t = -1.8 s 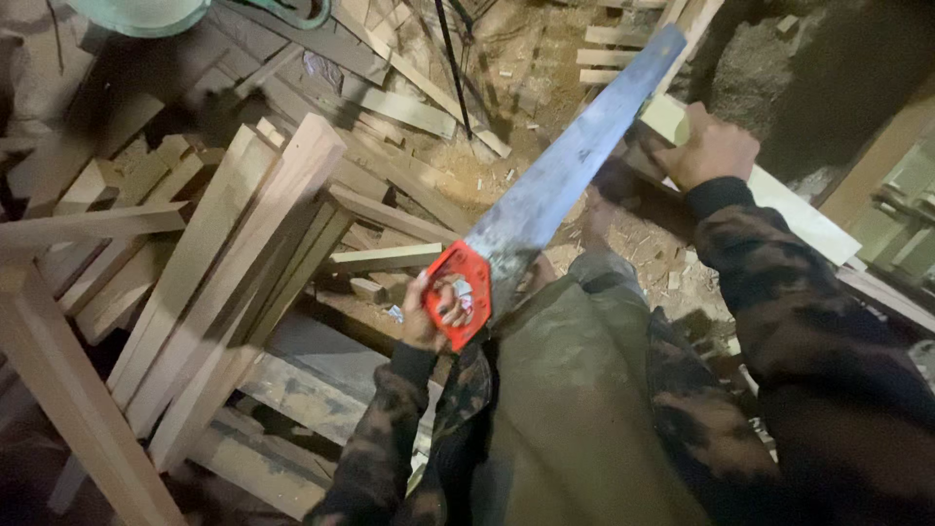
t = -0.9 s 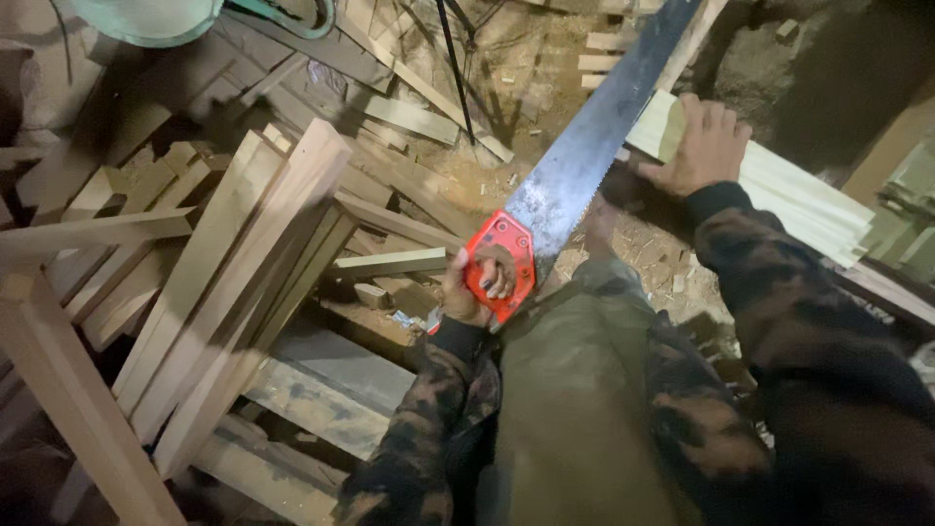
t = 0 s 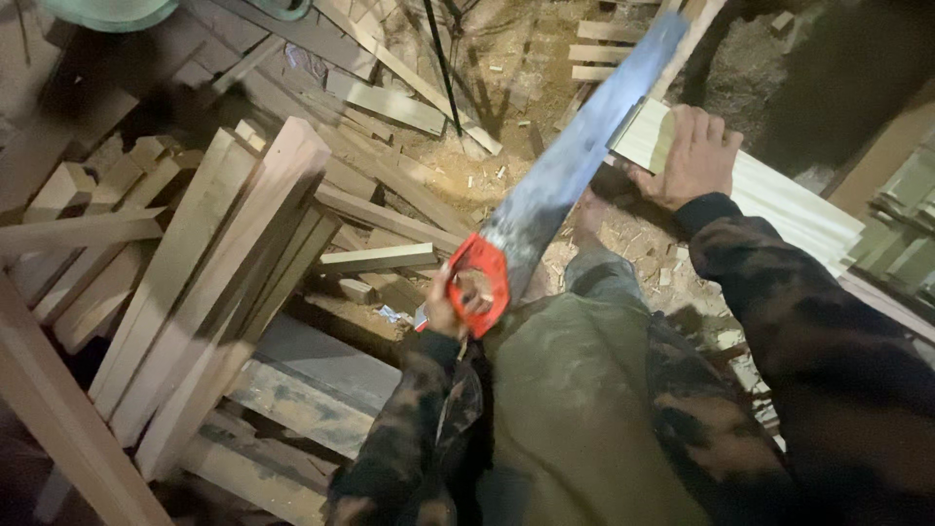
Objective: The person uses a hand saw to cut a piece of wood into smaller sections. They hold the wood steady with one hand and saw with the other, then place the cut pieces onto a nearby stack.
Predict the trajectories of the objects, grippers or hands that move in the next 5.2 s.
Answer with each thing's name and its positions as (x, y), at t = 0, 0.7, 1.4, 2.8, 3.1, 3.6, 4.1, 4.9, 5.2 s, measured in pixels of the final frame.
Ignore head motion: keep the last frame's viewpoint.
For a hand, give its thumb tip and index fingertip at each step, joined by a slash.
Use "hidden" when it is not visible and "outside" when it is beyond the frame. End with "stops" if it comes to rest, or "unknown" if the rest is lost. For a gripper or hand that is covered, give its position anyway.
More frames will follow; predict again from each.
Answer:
hand saw with red handle: (552, 187) (572, 202) (586, 211) (525, 196) (496, 172) (508, 173) (535, 193) (587, 190) (587, 191)
pale wooden plank with tenon ends: (738, 186) (733, 183) (734, 178) (743, 176) (720, 218) (684, 264) (681, 250) (744, 155) (744, 156)
left hand: (446, 267)/(469, 272) (535, 296)/(528, 257) (527, 355)/(532, 302) (506, 285)/(495, 250) (457, 291)/(454, 255) (451, 303)/(450, 258) (471, 310)/(470, 267) (549, 294)/(538, 253) (536, 326)/(540, 284)
right hand: (637, 172)/(681, 108) (656, 122)/(689, 121) (657, 124)/(689, 117) (640, 159)/(692, 98) (669, 226)/(672, 154) (716, 249)/(636, 226) (685, 185)/(664, 196) (657, 112)/(675, 97) (657, 106)/(670, 102)

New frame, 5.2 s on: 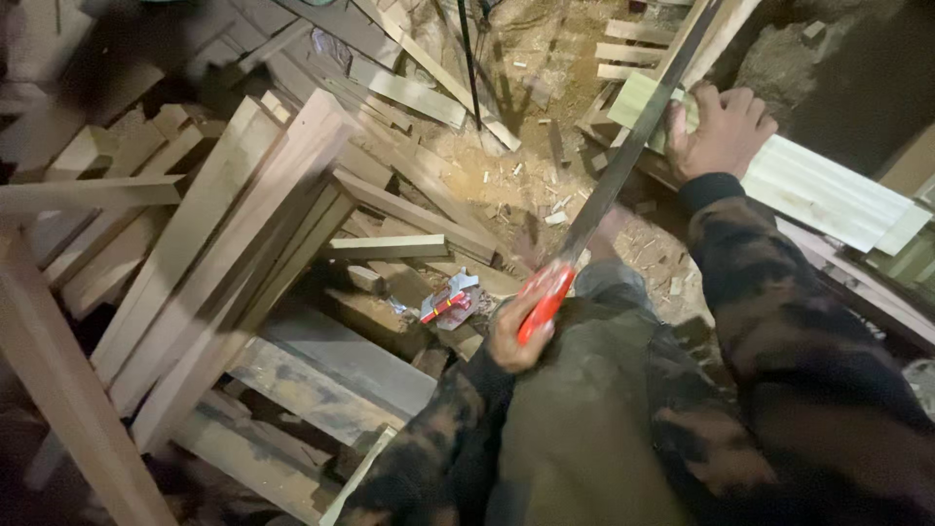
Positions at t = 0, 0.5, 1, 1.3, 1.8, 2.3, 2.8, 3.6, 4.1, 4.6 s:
hand saw with red handle: (606, 187) (610, 154) (629, 121) (595, 195) (609, 129) (472, 176) (474, 165) (470, 159) (495, 166) (521, 159)
pale wooden plank with tenon ends: (767, 164) (763, 143) (759, 144) (762, 160) (759, 143) (752, 180) (716, 196) hidden hidden hidden
left hand: (545, 321)/(552, 279) (550, 293)/(556, 250) (576, 256)/(575, 220) (515, 347)/(528, 304) (545, 261)/(548, 224) (409, 283)/(421, 254) (397, 262)/(419, 239) (407, 264)/(431, 234) (423, 259)/(447, 237) (433, 252)/(453, 216)
right hand: (681, 108)/(694, 105) (689, 108)/(697, 97) (685, 111)/(698, 102) (679, 109)/(693, 103) (677, 103)/(692, 98) (648, 140)/(695, 103) (725, 244)/(769, 192) unknown

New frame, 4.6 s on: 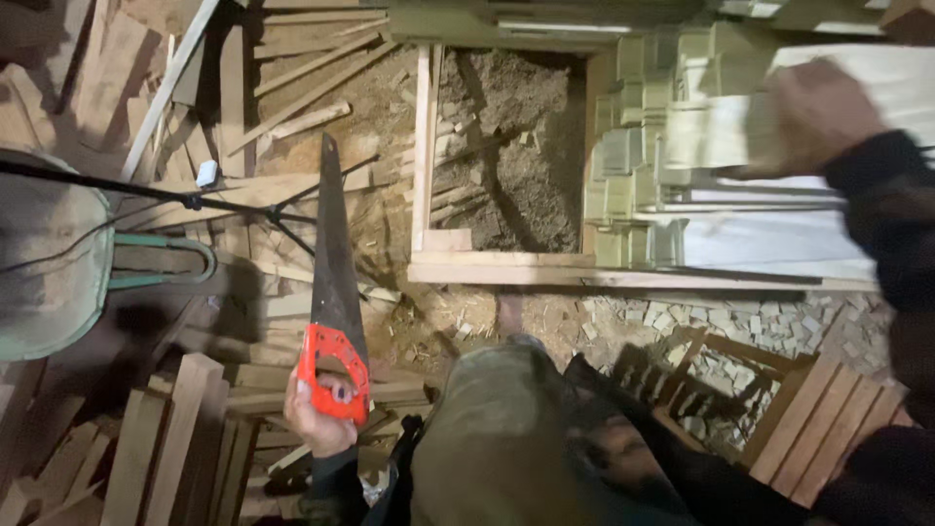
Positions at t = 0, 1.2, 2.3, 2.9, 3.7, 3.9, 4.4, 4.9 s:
hand saw with red handle: (335, 289) (395, 277) (402, 277) (401, 248) (399, 231) (398, 319) (398, 227) (409, 252)
pale wooden plank with tenon ends: (833, 124) (537, 211) (533, 211) (534, 209) (534, 200) (536, 201) (538, 205) (530, 195)
left hand: (299, 383)/(312, 351) (396, 371)/(383, 344) (404, 377)/(392, 343) (413, 342)/(399, 312) (415, 333)/(400, 304) (400, 441)/(386, 395) (409, 318)/(397, 295) (413, 359)/(405, 328)
right hand: (737, 167)/(780, 96) (459, 229)/(470, 202) (444, 195)/(469, 202) (452, 192)/(475, 202) (454, 180)/(484, 194) stops

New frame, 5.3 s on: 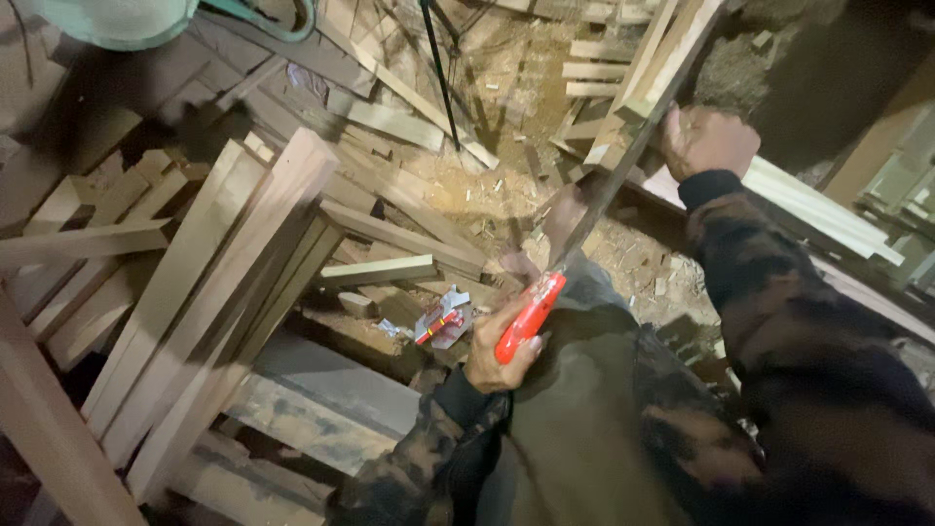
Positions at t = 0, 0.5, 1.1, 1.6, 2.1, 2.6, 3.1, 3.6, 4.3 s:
hand saw with red handle: (592, 215) (611, 179) (501, 178) (521, 204) (536, 176) (544, 229) (552, 261) (532, 210) (589, 222)
pale wooden plank with tenon ends: (760, 178) (760, 178) (789, 150) (743, 162) (677, 119) (689, 103) (646, 175) (694, 135) (735, 180)
left hand: (530, 343)/(531, 296) (556, 298)/(549, 259) (459, 295)/(461, 249) (482, 293)/(481, 255) (495, 303)/(497, 264) (495, 309)/(504, 273) (480, 320)/(485, 280) (491, 319)/(493, 277) (542, 337)/(535, 293)
right hand: (670, 110)/(685, 134) (660, 122)/(682, 117) (805, 154)/(792, 156) (693, 175)/(739, 145) (678, 173)/(694, 93) (673, 119)/(700, 79) (654, 105)/(680, 64) (665, 149)/(689, 112) (662, 149)/(691, 140)

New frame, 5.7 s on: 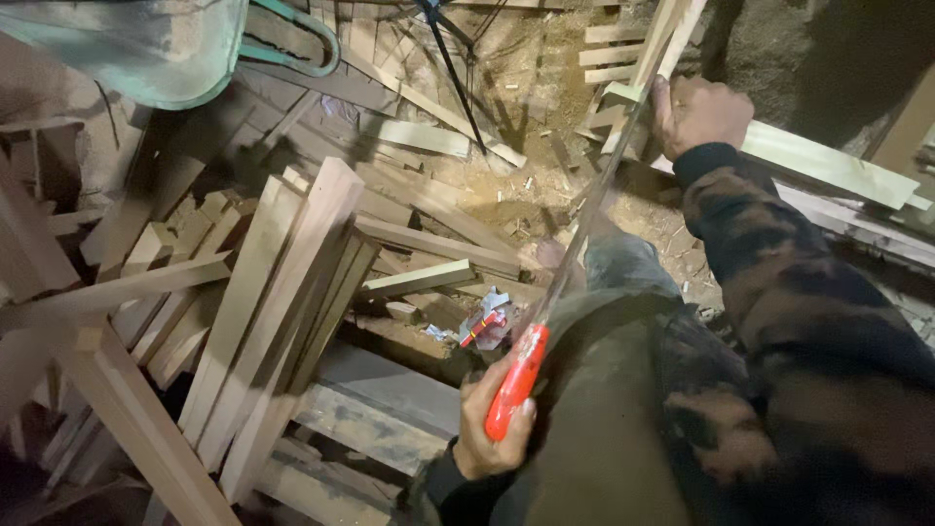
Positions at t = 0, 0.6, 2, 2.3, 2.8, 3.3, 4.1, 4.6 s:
hand saw with red handle: (573, 256) (567, 269) (576, 218) (625, 111) (593, 147) (590, 171) (588, 159) (613, 100)
pale wooden plank with tenon ends: (763, 143) (764, 141) (766, 130) (759, 150) (760, 122) (760, 128) (760, 133) (763, 122)
left hand: (530, 394)/(525, 337) (531, 398)/(527, 343) (536, 342)/(538, 292) (589, 249)/(577, 212) (554, 270)/(549, 233) (541, 301)/(541, 258) (539, 311)/(539, 261) (562, 263)/(555, 220)
right hand: (659, 86)/(678, 114) (663, 81)/(672, 107) (663, 80)/(679, 99) (662, 83)/(683, 102) (652, 65)/(680, 98) (658, 70)/(675, 85) (656, 71)/(681, 93) (657, 63)/(681, 89)

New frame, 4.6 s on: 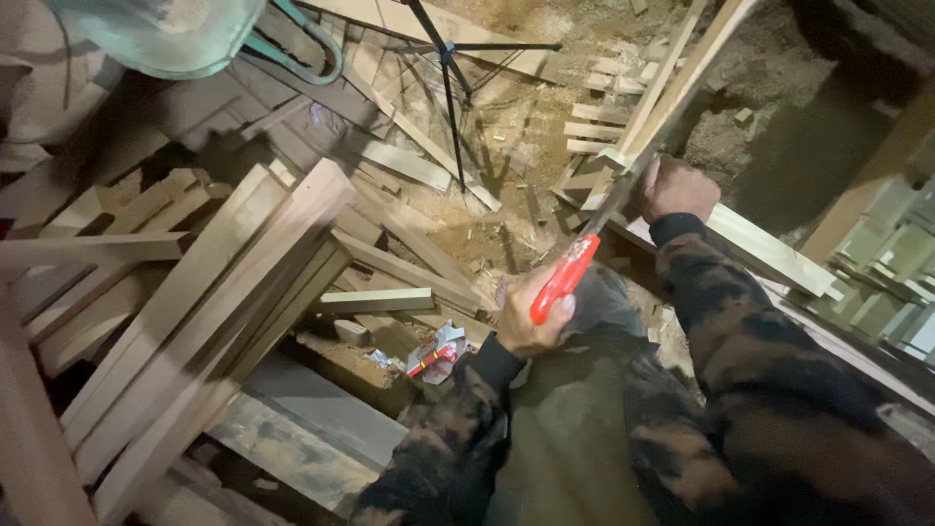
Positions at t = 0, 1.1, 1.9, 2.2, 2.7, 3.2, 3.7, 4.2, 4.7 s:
hand saw with red handle: (628, 178) (460, 194) (484, 196) (526, 187) (531, 192) (522, 202) (521, 206) (549, 217) (517, 211)
pale wooden plank with tenon ends: (723, 224) outside hidden hidden hidden hidden hidden hidden hidden
left hand: (562, 304)/(559, 266) (420, 282)/(423, 258) (427, 265)/(435, 243) (458, 248)/(466, 231) (458, 255)/(466, 241) (455, 265)/(464, 251) (449, 274)/(456, 251) (484, 278)/(491, 260) (445, 286)/(455, 268)
right hand: (650, 158)/(663, 182) outside outside outside outside outside outside (918, 239)/outside outside

